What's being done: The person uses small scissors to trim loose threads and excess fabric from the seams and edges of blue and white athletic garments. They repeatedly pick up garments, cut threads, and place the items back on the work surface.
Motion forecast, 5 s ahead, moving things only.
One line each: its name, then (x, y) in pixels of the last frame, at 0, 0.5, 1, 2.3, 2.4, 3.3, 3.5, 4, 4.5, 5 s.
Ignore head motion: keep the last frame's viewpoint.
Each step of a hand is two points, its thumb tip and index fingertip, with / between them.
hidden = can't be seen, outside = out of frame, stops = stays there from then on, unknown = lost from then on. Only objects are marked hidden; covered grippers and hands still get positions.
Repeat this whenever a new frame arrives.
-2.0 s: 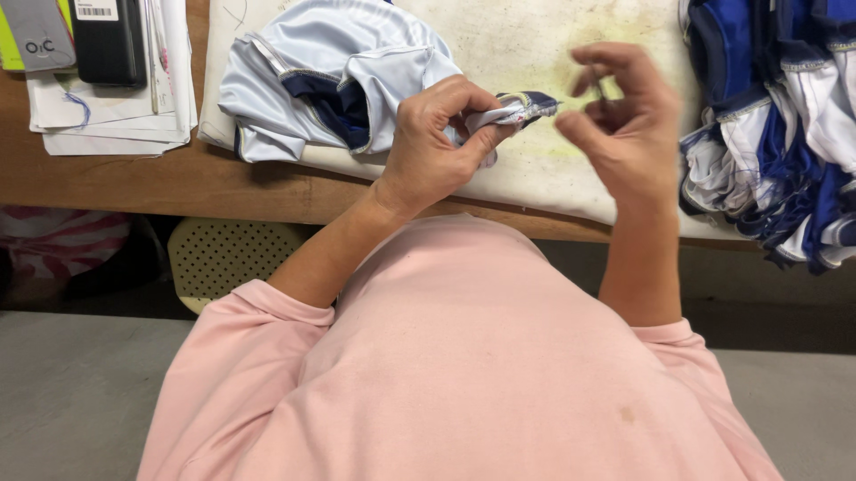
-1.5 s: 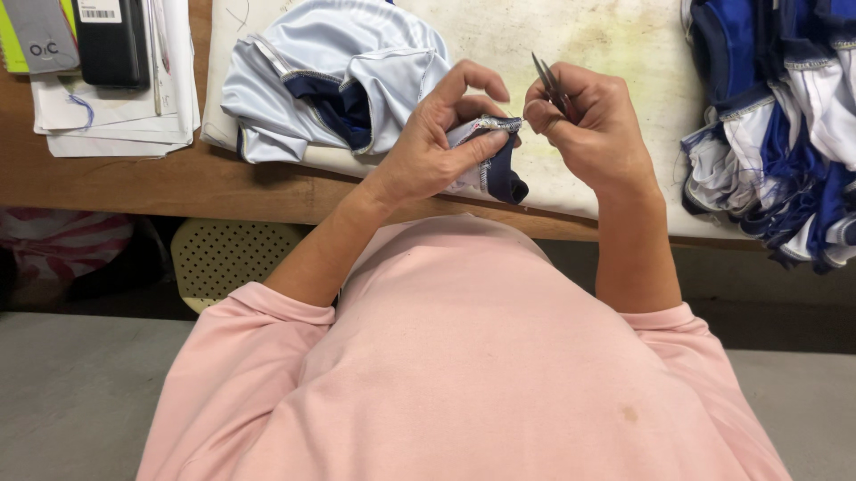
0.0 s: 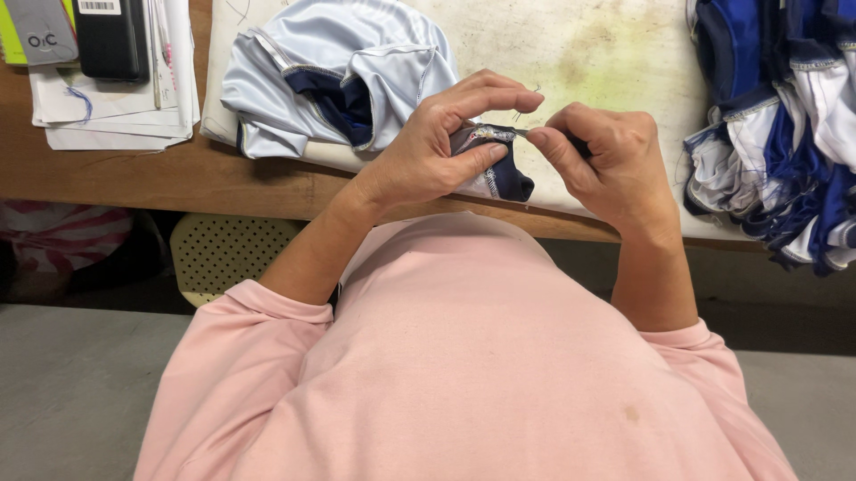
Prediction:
small red and black thread snips: (562, 139) (558, 120) (584, 105) (563, 124) (571, 111) (604, 86) (590, 82) (627, 32) (575, 131) (567, 127)
left hand: (499, 155)/(538, 106) (500, 151)/(520, 68) (514, 120)/(522, 101) (504, 120)/(514, 101) (506, 113)/(519, 101) (507, 111)/(530, 104) (518, 125)/(531, 119) (499, 127)/(534, 112) (504, 123)/(535, 76) (507, 127)/(538, 81)
right hand: (532, 130)/(552, 137) (518, 130)/(522, 123) (549, 101)/(559, 93) (527, 128)/(533, 123) (541, 126)/(542, 119) (578, 105)/(573, 108) (572, 103)/(563, 107) (604, 63)/(601, 90) (541, 113)/(565, 124) (530, 111)/(556, 115)

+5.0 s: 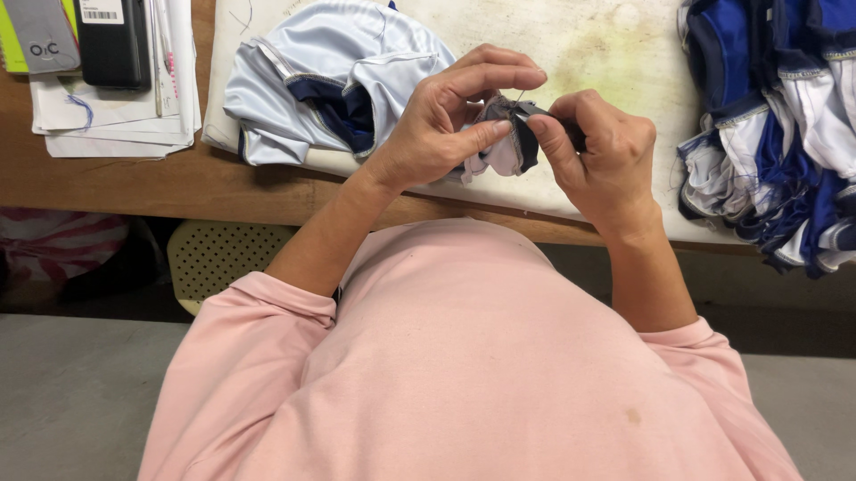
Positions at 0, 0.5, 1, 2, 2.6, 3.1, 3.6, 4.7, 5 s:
pale blue-white jersey with navy trim: (361, 83) (361, 80) (360, 81) (375, 88) (370, 88) (372, 85) stops
small red and black thread snips: (564, 131) (560, 121) (563, 120) (581, 113) (585, 134) (591, 130) (580, 118) (590, 136) (578, 149)
left hand: (505, 131)/(536, 86) (504, 142)/(536, 100) (509, 142)/(537, 92) (519, 141)/(525, 44) (522, 114)/(525, 114) (528, 121)/(533, 125) (527, 136)/(531, 149) (518, 123)/(518, 135) (516, 109)/(516, 118)
right hand: (528, 116)/(554, 119) (523, 118)/(554, 115) (526, 115)/(555, 113) (542, 118)/(545, 106) (558, 117)/(570, 121) (551, 126)/(576, 110) (571, 100)/(557, 109) (557, 123)/(564, 129) (540, 149)/(573, 120)

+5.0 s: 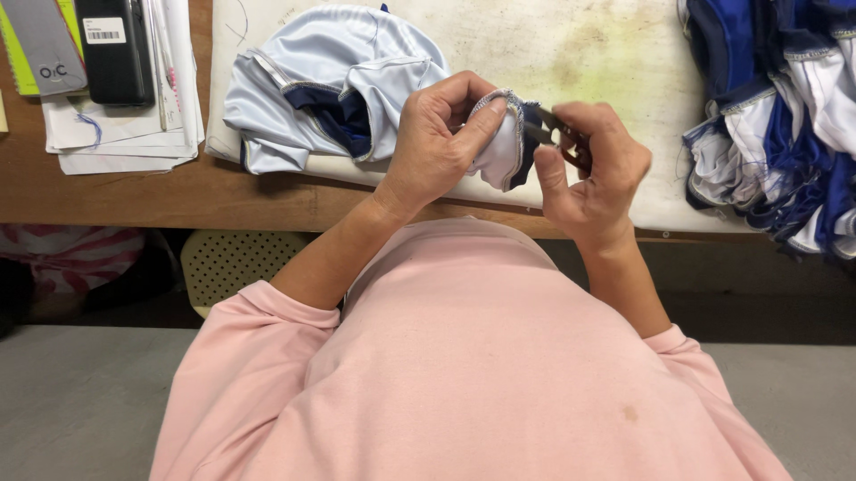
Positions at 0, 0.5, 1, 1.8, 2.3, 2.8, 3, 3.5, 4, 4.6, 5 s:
pale blue-white jersey with navy trim: (364, 90) (373, 92) (367, 92) (360, 87) (356, 87) (364, 90) (373, 90) (383, 95) (377, 95) (372, 97) (369, 96)
small red and black thread snips: (567, 142) (667, 60) (599, 100) (574, 123) (582, 116) (582, 134) (586, 138) (588, 115) (577, 128) (528, 107) (512, 92)
left hand: (504, 104)/(505, 113) (507, 114)/(507, 123) (512, 115)/(514, 117) (501, 132)/(501, 103) (501, 125)/(500, 95) (483, 97)/(487, 78) (489, 88)/(486, 85) (498, 109)/(509, 94) (490, 86)/(483, 87) (496, 80)/(487, 81) (496, 76)/(488, 77)
right hand: (528, 144)/(562, 112) (616, 55)/(610, 74) (542, 100)/(556, 111) (543, 119)/(567, 120) (546, 114)/(560, 110) (554, 152)/(559, 144) (555, 139)/(564, 140) (562, 111)/(572, 111) (552, 126)/(564, 131) (512, 102)/(536, 92) (510, 92)/(532, 85)

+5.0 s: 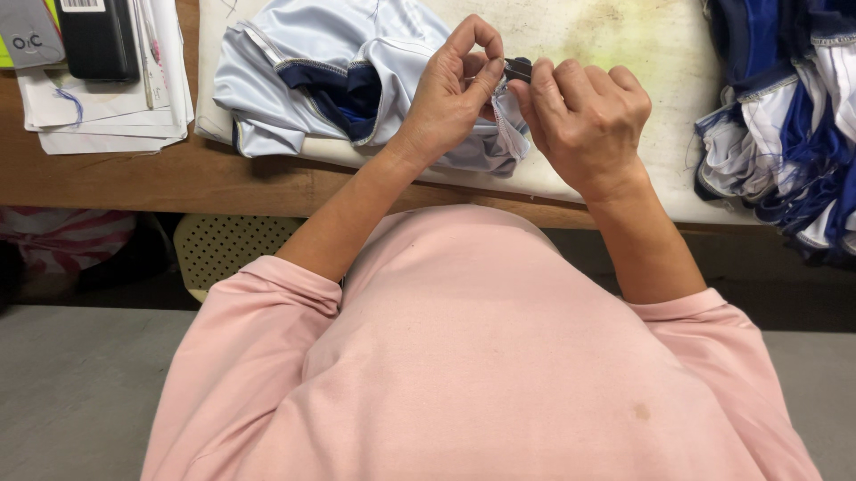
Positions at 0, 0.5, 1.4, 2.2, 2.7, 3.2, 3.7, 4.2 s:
pale blue-white jersey with navy trim: (372, 80) (386, 84) (391, 80) (412, 53) (419, 62) (442, 29) (436, 12) (484, 59)
small red and black thread snips: (527, 76) (610, 52) (626, 77) (655, 88) (655, 88) (655, 88) (655, 88) hidden
left hand: (506, 59)/(497, 61) (421, 96)/(421, 95) (373, 98)/(385, 86) outside (357, 138)/(323, 77) (325, 42)/outside (535, 165)/(530, 133) (443, 136)/(444, 138)
right hand: (520, 77)/(544, 69) (572, 40)/(590, 43) (617, 76)/(616, 70) (593, 57)/(591, 20) (505, 167)/(513, 123) (561, 110)/(572, 79) (536, 144)/(542, 138) (696, 62)/(683, 64)

